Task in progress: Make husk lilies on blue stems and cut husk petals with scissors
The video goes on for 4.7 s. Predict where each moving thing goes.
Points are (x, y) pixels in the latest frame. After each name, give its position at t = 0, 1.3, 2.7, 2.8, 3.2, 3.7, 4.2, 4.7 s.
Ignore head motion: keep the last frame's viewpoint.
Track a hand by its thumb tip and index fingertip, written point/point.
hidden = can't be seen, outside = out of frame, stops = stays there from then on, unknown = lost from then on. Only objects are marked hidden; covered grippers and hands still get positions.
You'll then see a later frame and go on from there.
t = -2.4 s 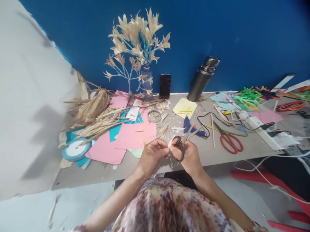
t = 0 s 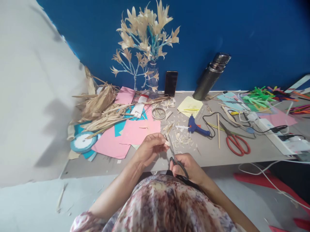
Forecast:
black-handled scissors: (175, 160) (175, 158) (187, 144) (187, 145) (174, 158) (174, 160) (178, 152) (186, 138)
small pale husk petal: (167, 144) (168, 137) (172, 145) (172, 145) (167, 142) (166, 143) (168, 145) (171, 138)
left hand: (167, 141)/(164, 143) (167, 137)/(164, 141) (173, 144)/(171, 146) (173, 144)/(170, 146) (167, 141)/(164, 142) (166, 142)/(164, 143) (167, 142)/(166, 144) (169, 136)/(170, 141)
right hand: (171, 168)/(173, 174) (172, 165)/(172, 170) (173, 147)/(175, 147) (173, 148)/(175, 148) (172, 165)/(173, 171) (168, 168)/(176, 174) (170, 159)/(173, 162) (174, 140)/(175, 139)

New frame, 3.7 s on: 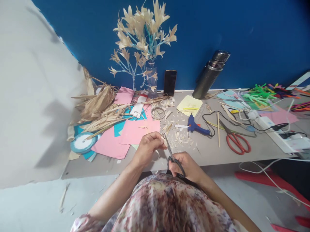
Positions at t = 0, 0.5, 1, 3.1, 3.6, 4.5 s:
black-handled scissors: (173, 159) (177, 152) (185, 137) hidden (198, 143) (200, 141)
small pale husk petal: (165, 142) (167, 145) (170, 137) (166, 96) hidden hidden
left hand: (165, 141)/(163, 143) (166, 142)/(165, 144) (168, 135)/(169, 141) (164, 97)/(166, 97) (143, 132)/(144, 139) (161, 128)/(161, 132)
right hand: (167, 168)/(175, 174) (169, 158)/(172, 162) (173, 139)/(174, 139) unknown

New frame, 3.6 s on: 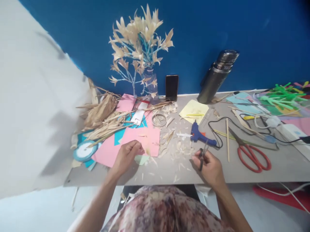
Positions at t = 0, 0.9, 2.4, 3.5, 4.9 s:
black-handled scissors: (202, 157) (204, 155) (171, 127) (154, 143) (158, 144)
pale corn husk piece: hidden (162, 138) (158, 135) (147, 127) (146, 133)
left hand: (140, 143)/(141, 150) (160, 139)/(160, 143) (157, 137)/(154, 138) (147, 128)/(144, 128) (146, 132)/(147, 137)
right hand: (193, 157)/(196, 156) (193, 156)/(196, 157) (161, 132)/(163, 130) (147, 148)/(152, 153) (161, 148)/(163, 150)

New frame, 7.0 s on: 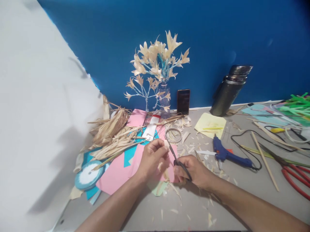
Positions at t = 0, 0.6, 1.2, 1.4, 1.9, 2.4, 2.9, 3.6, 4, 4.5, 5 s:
black-handled scissors: (177, 162) (177, 161) (178, 163) (178, 162) (178, 164) (180, 162) (180, 168) (180, 166) (179, 168) (188, 154) (189, 153)
pale corn husk piece: (167, 145) (167, 145) (167, 145) (167, 145) (166, 146) (165, 147) (164, 152) (164, 148) (162, 149) (168, 148) (176, 151)
left hand: (169, 148)/(165, 151) (171, 147)/(166, 150) (170, 148)/(165, 150) (171, 149)/(166, 151) (169, 151)/(164, 151) (165, 150)/(161, 153) (164, 154)/(162, 153) (162, 147)/(158, 149) (162, 148)/(159, 149) (167, 147)/(163, 150) (174, 151)/(169, 154)
right hand: (173, 170)/(180, 179) (173, 169)/(179, 179) (173, 169)/(181, 182) (174, 169)/(181, 182) (173, 171)/(182, 182) (179, 169)/(185, 181) (179, 178)/(188, 187) (176, 175)/(187, 185) (176, 180)/(188, 186) (177, 158)/(178, 158) (178, 161)/(178, 155)

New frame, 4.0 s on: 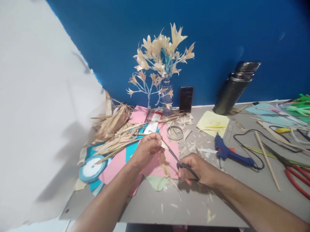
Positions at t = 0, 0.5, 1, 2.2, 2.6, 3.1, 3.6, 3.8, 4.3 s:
black-handled scissors: (180, 164) (189, 151) (191, 150) (182, 164) stops
pale corn husk piece: (164, 145) (169, 144) (178, 147) (168, 147) (167, 147) (167, 147) (167, 147) (167, 148) (167, 149)
left hand: (163, 144)/(160, 145) (168, 143)/(164, 146) (175, 147)/(170, 150) (166, 146)/(162, 146) (165, 147)/(163, 146) (165, 147)/(162, 147) (165, 146)/(163, 146) (166, 147)/(163, 148) (167, 148)/(164, 149)
right hand: (177, 176)/(188, 182) (178, 155)/(179, 155) (179, 157)/(179, 152) (182, 171)/(184, 182) (181, 172)/(185, 182) (177, 173)/(187, 184) (176, 172)/(186, 181) (179, 169)/(184, 182) (177, 173)/(187, 183)

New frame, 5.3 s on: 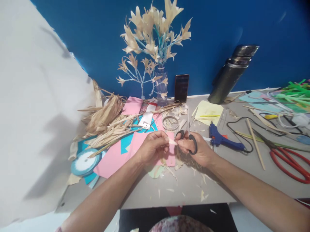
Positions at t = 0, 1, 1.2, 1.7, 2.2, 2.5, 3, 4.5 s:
black-handled scissors: (187, 137) (180, 141) (174, 146) (174, 150) (175, 150) (176, 150) (187, 139) (176, 153)
pale corn husk piece: (172, 142) (170, 141) (164, 133) (164, 135) (164, 137) (163, 136) (171, 143) (161, 135)
left hand: (171, 140)/(166, 141) (172, 141)/(167, 142) (166, 136)/(161, 137) (165, 137)/(161, 139) (165, 140)/(162, 140) (164, 139)/(161, 139) (171, 144)/(167, 143) (162, 137)/(158, 136)
right hand: (177, 143)/(177, 142) (172, 145)/(176, 151) (171, 150)/(175, 165) (169, 156)/(177, 166) (172, 154)/(178, 168) (171, 156)/(183, 168) (173, 146)/(176, 142) (169, 160)/(181, 168)

